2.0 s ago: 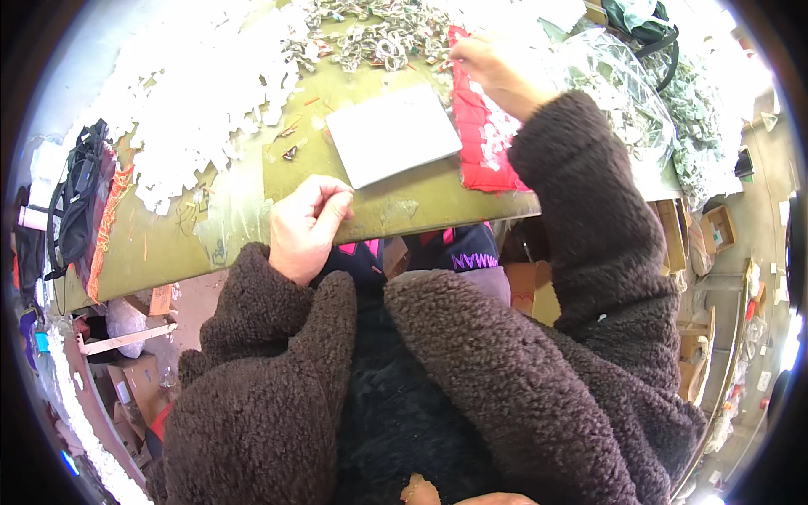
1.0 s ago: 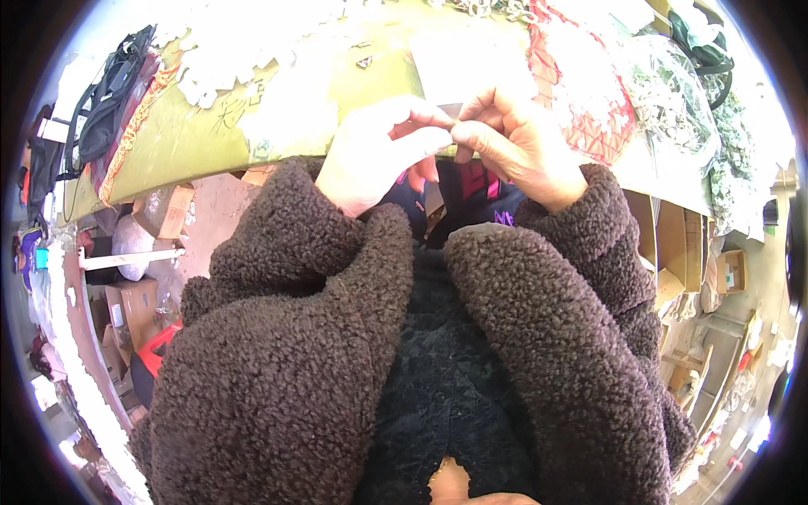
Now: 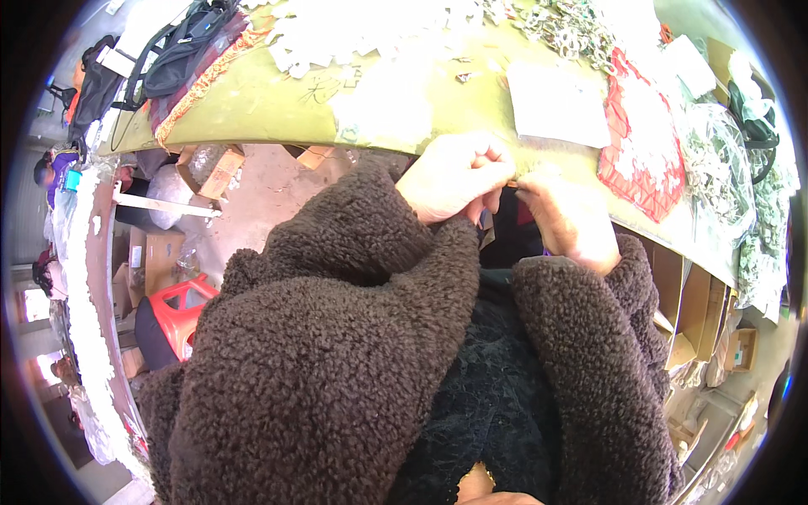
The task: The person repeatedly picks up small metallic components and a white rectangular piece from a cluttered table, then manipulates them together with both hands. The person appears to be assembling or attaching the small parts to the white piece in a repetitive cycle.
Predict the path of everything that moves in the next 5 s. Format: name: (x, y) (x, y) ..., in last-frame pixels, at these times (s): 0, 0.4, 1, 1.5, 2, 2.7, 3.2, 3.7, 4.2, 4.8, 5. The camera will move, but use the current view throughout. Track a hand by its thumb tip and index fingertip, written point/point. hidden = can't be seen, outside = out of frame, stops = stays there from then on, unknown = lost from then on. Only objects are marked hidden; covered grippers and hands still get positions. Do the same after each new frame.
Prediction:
metal swivel clasp: (513, 184) (509, 186) (527, 159) (527, 164) (519, 175) (518, 176) (516, 178) (519, 168) (510, 143) (504, 142) (503, 144)
small white wrapping piece: hidden hidden (513, 145) (518, 153) (509, 164) (517, 167) (517, 166) (518, 158) hidden hidden hidden
left hand: (509, 168)/(508, 177) (325, 41)/(317, 37) (500, 126)/(518, 155) (516, 171)/(517, 173) (512, 179)/(515, 164) (510, 160)/(515, 155) (505, 157)/(517, 166) (516, 172)/(535, 163) (490, 95)/(508, 94) (494, 108)/(509, 107) (496, 106)/(506, 106)
right hand: (527, 201)/(526, 180) (524, 201)/(519, 183) (533, 160)/(529, 169) (540, 169)/(533, 171) (530, 186)/(519, 174) (525, 187)/(522, 183) (520, 183)/(515, 180) (523, 166)/(528, 141) (602, 91)/(600, 86) (562, 89)/(561, 84) (575, 96)/(576, 89)

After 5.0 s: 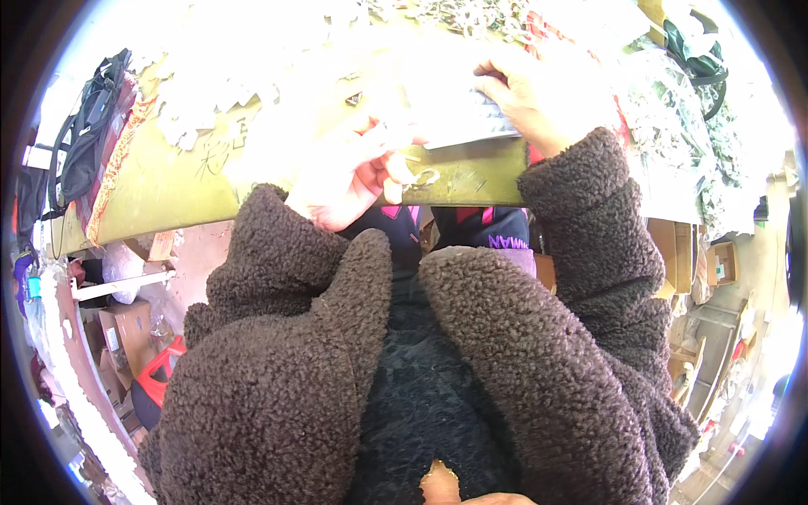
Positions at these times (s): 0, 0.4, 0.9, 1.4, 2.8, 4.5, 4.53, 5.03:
metal swivel clasp: (409, 169) (410, 171) (405, 151) (398, 163) (408, 160) (407, 144) stops
right hand: (487, 80)/(487, 72) (493, 84)/(501, 75) (413, 139)/(408, 125) (406, 147)/(401, 130) (493, 78)/(494, 74) (420, 127)/(418, 115) (420, 127)/(417, 115) (410, 140)/(406, 125)

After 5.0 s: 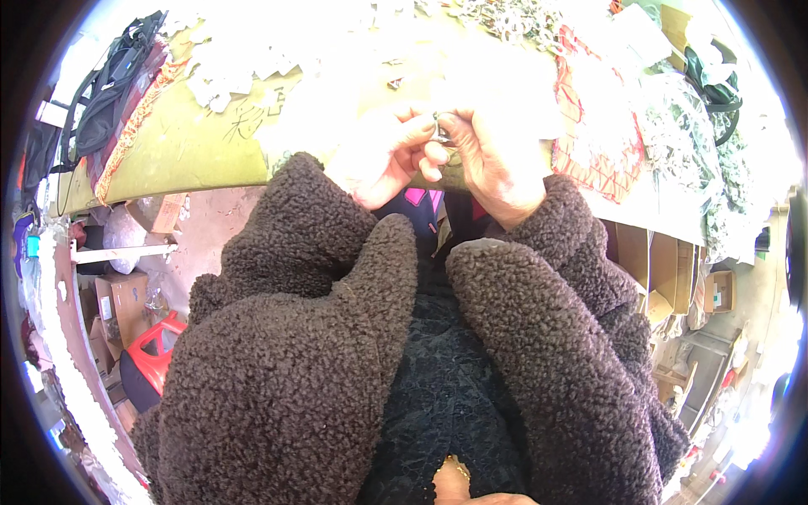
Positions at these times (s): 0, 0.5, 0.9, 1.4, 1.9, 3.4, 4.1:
metal swivel clasp: (441, 133) (441, 170) (460, 203) (481, 185) (470, 191) (490, 227) hidden
small white wrapping piece: (437, 120) (441, 157) (460, 191) (481, 181) (470, 180) (493, 218) hidden
left hand: (424, 116)/(441, 118) (427, 155)/(443, 150) (449, 179)/(459, 182) (473, 192)/(475, 169) (467, 181)/(478, 172) (491, 211)/(499, 214) (437, 133)/(431, 118)
right hand: (449, 127)/(445, 113) (455, 155)/(453, 120) (481, 203)/(478, 181) (490, 204)/(492, 189) (495, 212)/(497, 192) (514, 218)/(513, 216) (600, 179)/(610, 153)

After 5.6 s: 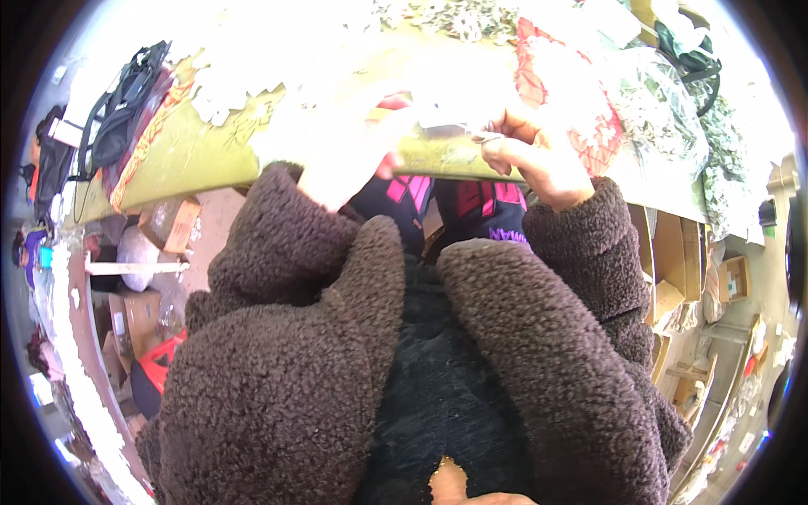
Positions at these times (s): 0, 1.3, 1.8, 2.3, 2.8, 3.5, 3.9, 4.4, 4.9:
metal swivel clasp: (485, 136) (434, 170) (436, 169) (428, 120) (418, 151) (417, 164) (414, 168) (413, 174) (419, 157)
left hand: (395, 121)/(398, 117) (395, 132)/(395, 133) (288, 79)/(272, 73) (332, 133)/(335, 110) (391, 155)/(408, 146) (403, 166)/(418, 158) (401, 164)/(413, 171) (406, 167)/(407, 191) (393, 159)/(409, 177)
right hand: (489, 146)/(482, 137) (445, 182)/(436, 159) (446, 181)/(445, 168) (442, 123)/(440, 123) (429, 157)/(423, 152) (422, 170)/(422, 166) (416, 180)/(413, 179) (423, 181)/(423, 169) (423, 172)/(422, 170)

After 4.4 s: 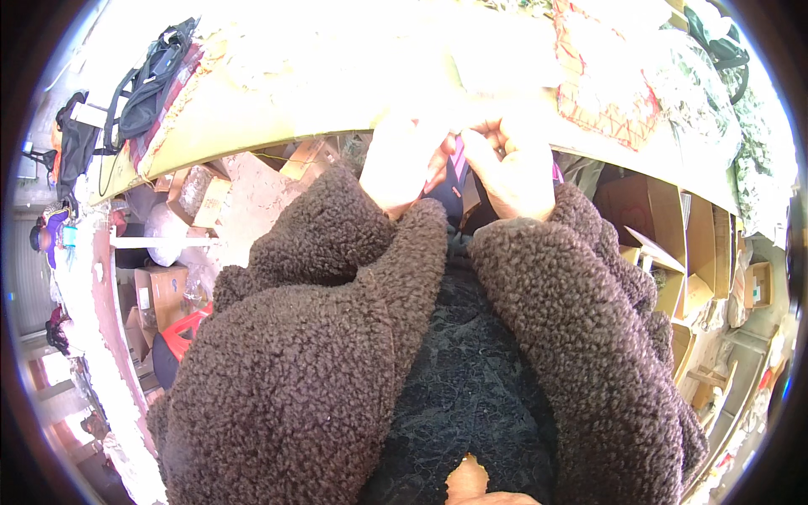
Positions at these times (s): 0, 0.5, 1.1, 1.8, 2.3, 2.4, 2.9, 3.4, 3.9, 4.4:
metal swivel clasp: (456, 134) (462, 116) (470, 95) (494, 93) (452, 93) (442, 89) (431, 82) (436, 89) (461, 95) (445, 85)
small white wrapping piece: hidden hidden hidden (487, 71) (445, 73) (437, 71) (428, 70) (432, 71) (456, 76) (441, 75)
left hand: (449, 124)/(450, 150) (438, 113)/(453, 133) (415, 50)/(460, 69) (467, 69)/(484, 62) (434, 68)/(446, 66) (426, 67)/(439, 65) (418, 72)/(431, 73) (422, 66)/(443, 69) (438, 68)/(454, 65) (427, 73)/(443, 70)
right hand: (466, 141)/(465, 130) (466, 133)/(464, 132) (550, 33)/(551, 30) (553, 46)/(555, 42) (521, 57)/(529, 54) (493, 58)/(499, 53) (443, 72)/(440, 63) (440, 84)/(437, 69) (540, 42)/(538, 35) (479, 55)/(478, 48)

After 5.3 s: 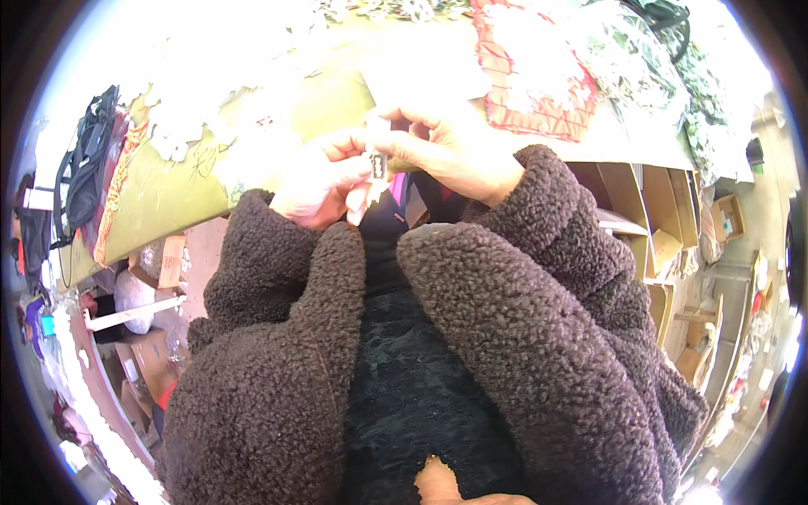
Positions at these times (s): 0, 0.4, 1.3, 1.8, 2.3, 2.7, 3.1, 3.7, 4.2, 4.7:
metal swivel clasp: (379, 165) (403, 198) (412, 168) (419, 190) (431, 185) (431, 192) (429, 193) (433, 200) (429, 205) (587, 78)
small white wrapping piece: (376, 150) (399, 183) (411, 160) (422, 163) (431, 174) (430, 185) (428, 189) (431, 197) (428, 201) hidden
left hand: (365, 155)/(382, 149) (394, 175)/(411, 169) (404, 170)/(413, 160) (414, 163)/(430, 152) (418, 167)/(438, 171) (420, 175)/(440, 187) (420, 176)/(434, 191) (422, 185)/(436, 187) (420, 187)/(426, 192) (433, 138)/(436, 127)
right hand: (386, 148)/(379, 129) (419, 189)/(412, 170) (430, 191)/(425, 169) (536, 120)/(543, 116) (457, 171)/(453, 155) (452, 178)/(448, 165) (449, 187)/(447, 175) (446, 196)/(451, 192) (442, 211)/(448, 197) (583, 77)/(582, 73)

